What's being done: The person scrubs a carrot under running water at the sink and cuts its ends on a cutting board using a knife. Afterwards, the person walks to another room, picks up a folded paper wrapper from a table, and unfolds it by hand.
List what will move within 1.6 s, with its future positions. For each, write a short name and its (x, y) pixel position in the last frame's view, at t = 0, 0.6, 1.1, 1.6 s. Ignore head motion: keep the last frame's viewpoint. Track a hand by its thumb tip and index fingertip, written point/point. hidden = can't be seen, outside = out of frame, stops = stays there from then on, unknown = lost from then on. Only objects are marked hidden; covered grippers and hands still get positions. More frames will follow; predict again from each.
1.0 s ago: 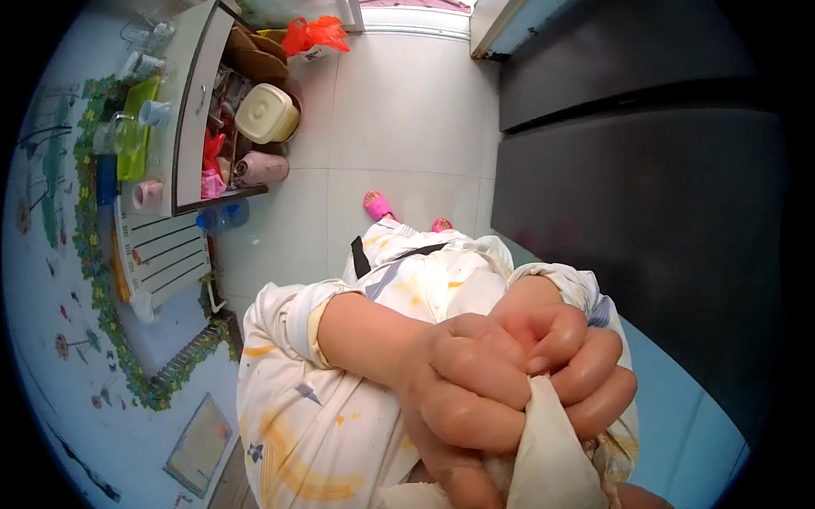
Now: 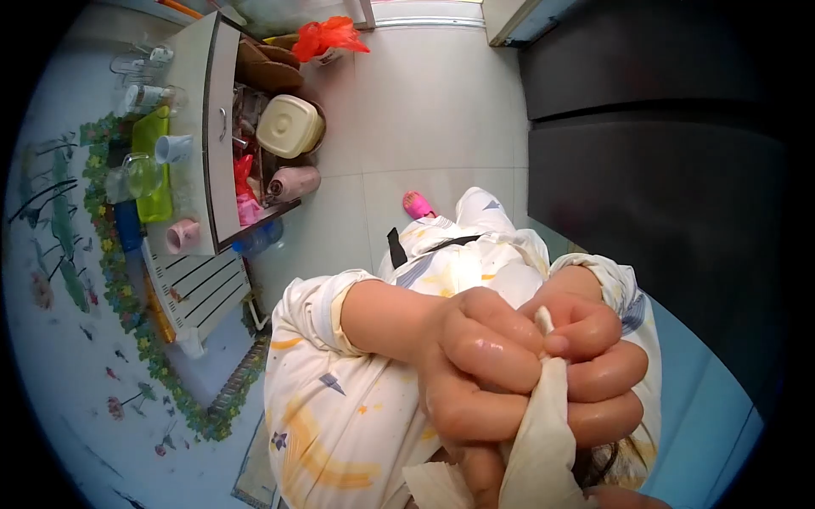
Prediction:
crumpled white paper tissue: (541, 445) (551, 45) (595, 10) hidden
left hand: (553, 454)/(532, 404) (545, 44)/(530, 34) (582, 1)/outside unknown
right hand: (553, 420)/(566, 407) (581, 84)/(569, 62) (622, 27)/(598, 15) unknown

